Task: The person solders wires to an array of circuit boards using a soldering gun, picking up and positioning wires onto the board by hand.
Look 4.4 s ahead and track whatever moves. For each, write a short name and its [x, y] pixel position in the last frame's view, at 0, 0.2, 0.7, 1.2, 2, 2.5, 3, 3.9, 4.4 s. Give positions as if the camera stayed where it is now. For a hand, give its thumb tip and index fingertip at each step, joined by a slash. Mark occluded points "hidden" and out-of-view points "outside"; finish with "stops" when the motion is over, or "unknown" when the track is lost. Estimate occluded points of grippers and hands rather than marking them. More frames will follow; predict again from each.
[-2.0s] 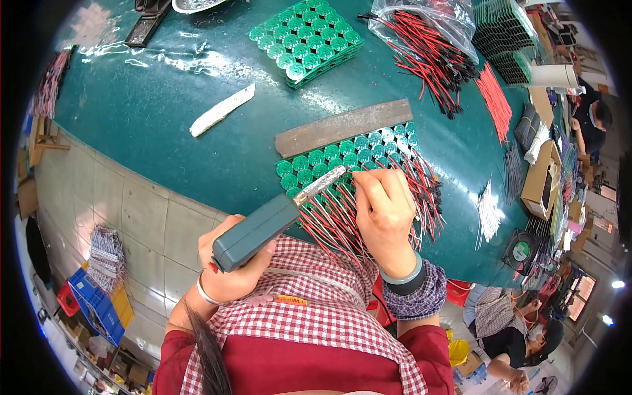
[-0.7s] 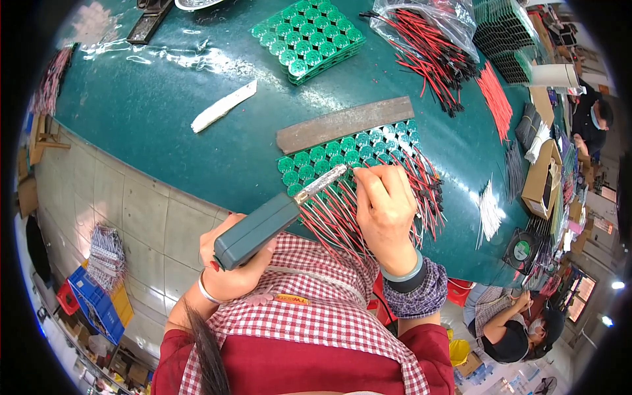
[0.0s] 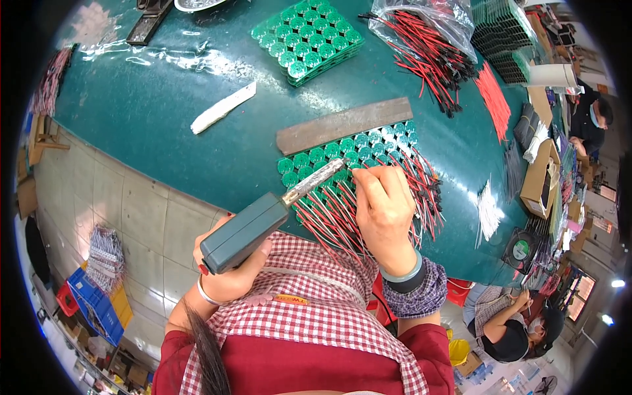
soldering gun: [258, 219] [257, 217] [256, 213] [255, 212] [264, 218] [270, 221] [257, 221] [249, 210] [251, 208]
red and black wire lead: hidden hidden hidden [422, 111] [354, 173] [351, 173] [351, 172] hidden hidden
red and black wire lead: hidden hidden hidden hidden [433, 138] [433, 138] [433, 138] [434, 135] [450, 140]
left hand: [265, 246]/[261, 229] [264, 243]/[260, 225] [262, 237]/[258, 218] [262, 237]/[257, 219] [267, 242]/[265, 225] [270, 244]/[266, 229] [265, 247]/[262, 230] [263, 236]/[256, 220] [262, 242]/[254, 212]

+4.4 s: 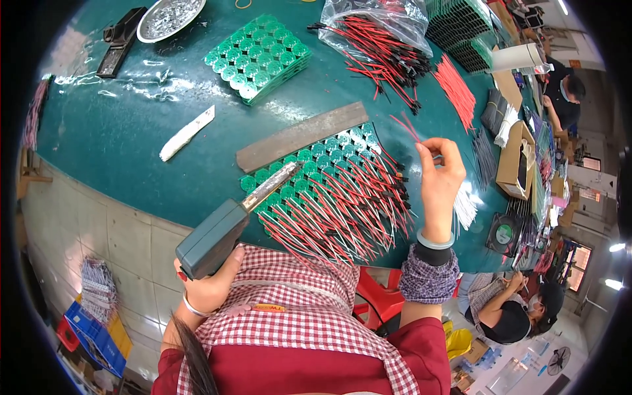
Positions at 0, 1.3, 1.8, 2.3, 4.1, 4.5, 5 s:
soldering gun: [223, 226] [220, 223] [217, 223] [229, 239] [232, 248] [228, 245] [220, 243]
red and black wire lead: [414, 136] [418, 164] [404, 154] [302, 187] [303, 188] [307, 187] hidden
red and black wire lead: [410, 125] [409, 120] [409, 120] [409, 120] [409, 120] [409, 120] [400, 115]
left hand: [237, 258]/[227, 230] [236, 254]/[224, 227] [236, 257]/[224, 232] [241, 261]/[234, 245] [241, 266]/[235, 252] [239, 268]/[234, 251] [234, 262]/[225, 246]
right hand: [420, 148]/[427, 146] [425, 173]/[429, 163] [407, 164]/[409, 159] [319, 197]/[315, 186] [319, 195]/[314, 185] [323, 197]/[319, 187] [402, 118]/[405, 113]

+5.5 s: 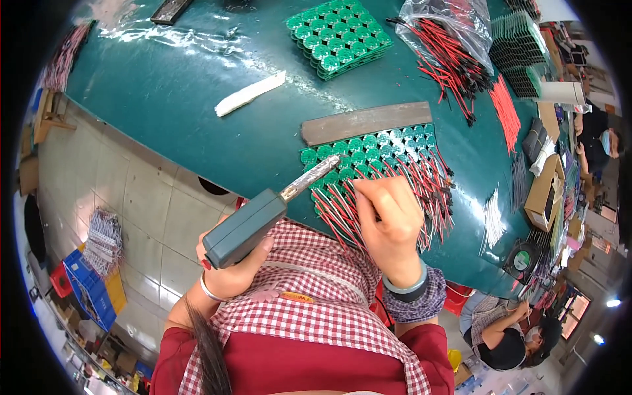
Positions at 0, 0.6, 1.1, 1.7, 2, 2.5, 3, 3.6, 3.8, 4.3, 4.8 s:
soldering gun: [258, 216] [264, 225] [257, 230] [264, 231] [258, 230] [261, 229] [251, 231] [244, 221] [248, 219] [245, 218] [249, 223]
red and black wire lead: [440, 156] [440, 156] [440, 156] [440, 156] [440, 156] [440, 156] [440, 156] [439, 140] [438, 136] [449, 139] [335, 183]
left hand: [267, 243]/[261, 223] [268, 246]/[263, 230] [264, 250]/[258, 231] [266, 249]/[261, 232] [264, 249]/[260, 233] [266, 249]/[262, 233] [261, 251]/[257, 238] [261, 243]/[253, 223] [261, 239]/[254, 221] [257, 241]/[249, 222] [259, 246]/[254, 229]
right hand: [362, 192]/[361, 182] [355, 188]/[353, 176] [356, 189]/[353, 176] [354, 188]/[354, 176] [355, 186]/[353, 177] [353, 188]/[354, 176] [354, 188]/[354, 176] [434, 155]/[436, 151] [437, 133]/[441, 132] [449, 141]/[457, 140] [343, 185]/[348, 181]

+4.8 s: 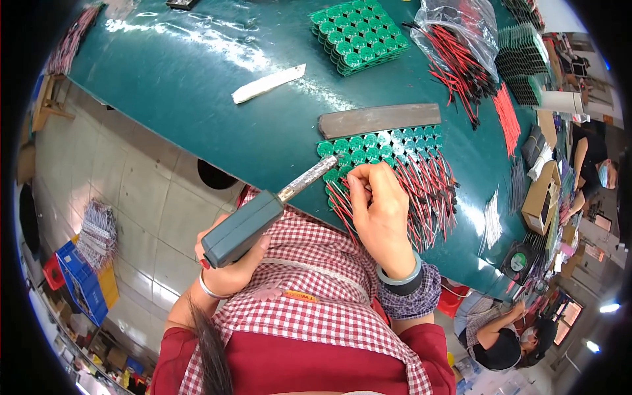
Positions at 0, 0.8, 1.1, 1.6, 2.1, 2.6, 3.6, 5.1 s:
soldering gun: [255, 217] [267, 223] [261, 223] [261, 221] [265, 222] [258, 224] [249, 214] [251, 232]
red and black wire lead: hidden hidden hidden hidden hidden hidden [437, 68] [330, 176]
left hand: [264, 241]/[260, 223] [268, 242]/[263, 224] [266, 243]/[260, 225] [265, 243]/[261, 225] [266, 243]/[262, 225] [264, 244]/[260, 227] [262, 234]/[257, 217] [259, 253]/[252, 238]

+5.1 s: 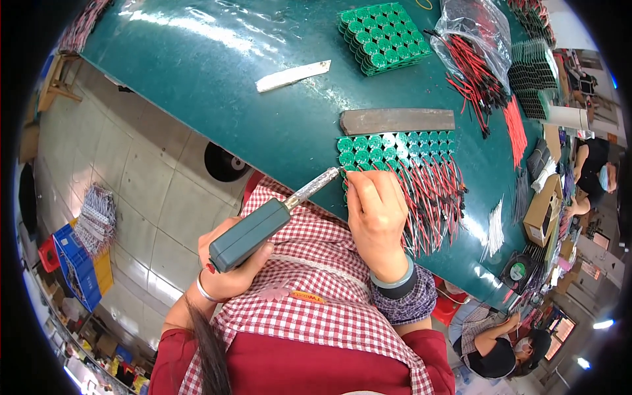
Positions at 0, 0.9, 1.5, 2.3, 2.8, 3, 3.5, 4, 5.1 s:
soldering gun: [262, 224] [258, 223] [264, 224] [270, 205] [273, 188] [278, 189] [302, 178] [315, 161] [395, 149]
small bunch of white wires: hidden hidden hidden hidden [487, 213] [487, 210] [491, 213] [503, 200] [448, 160]
left hand: [268, 246]/[262, 230] [265, 246]/[261, 229] [268, 244]/[263, 228] [280, 238]/[276, 216] [282, 220]/[275, 201] [289, 220]/[281, 202] [307, 206]/[305, 182] [315, 194]/[319, 164] [395, 173]/[394, 154]
right hand: [355, 184]/[354, 173] [356, 180]/[357, 170] [355, 180]/[356, 169] [407, 186]/[409, 178] [481, 218]/[488, 214] [485, 215]/[489, 212] [491, 218]/[492, 217] [497, 213]/[499, 209] [450, 174]/[458, 159]

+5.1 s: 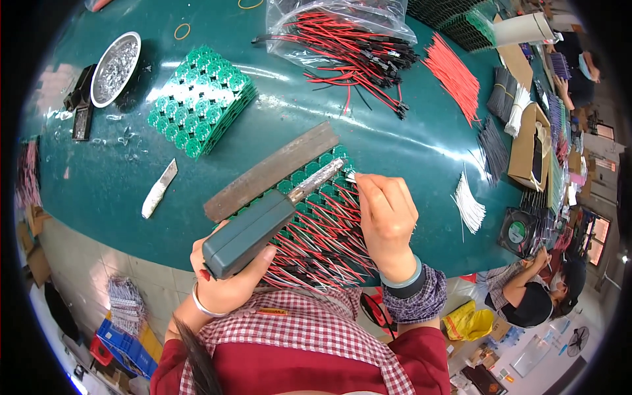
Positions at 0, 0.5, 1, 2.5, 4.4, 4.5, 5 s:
soldering gun: [261, 223] [277, 223] [268, 228] [267, 239] [246, 255] [245, 255] [244, 260]
small bunch of white wires: [353, 178] [353, 176] [352, 176] [344, 185] [330, 194] [331, 194] [318, 202]
left hand: [269, 249]/[261, 230] [279, 248]/[273, 231] [276, 251]/[267, 236] [269, 260]/[260, 246] [252, 274]/[241, 261] [251, 275]/[240, 261] [248, 279]/[238, 263]
right hand: [364, 190]/[362, 174] [365, 195]/[361, 173] [365, 193]/[362, 173] [357, 202]/[352, 181] [344, 210]/[338, 190] [343, 209]/[338, 190] [333, 214]/[327, 198]

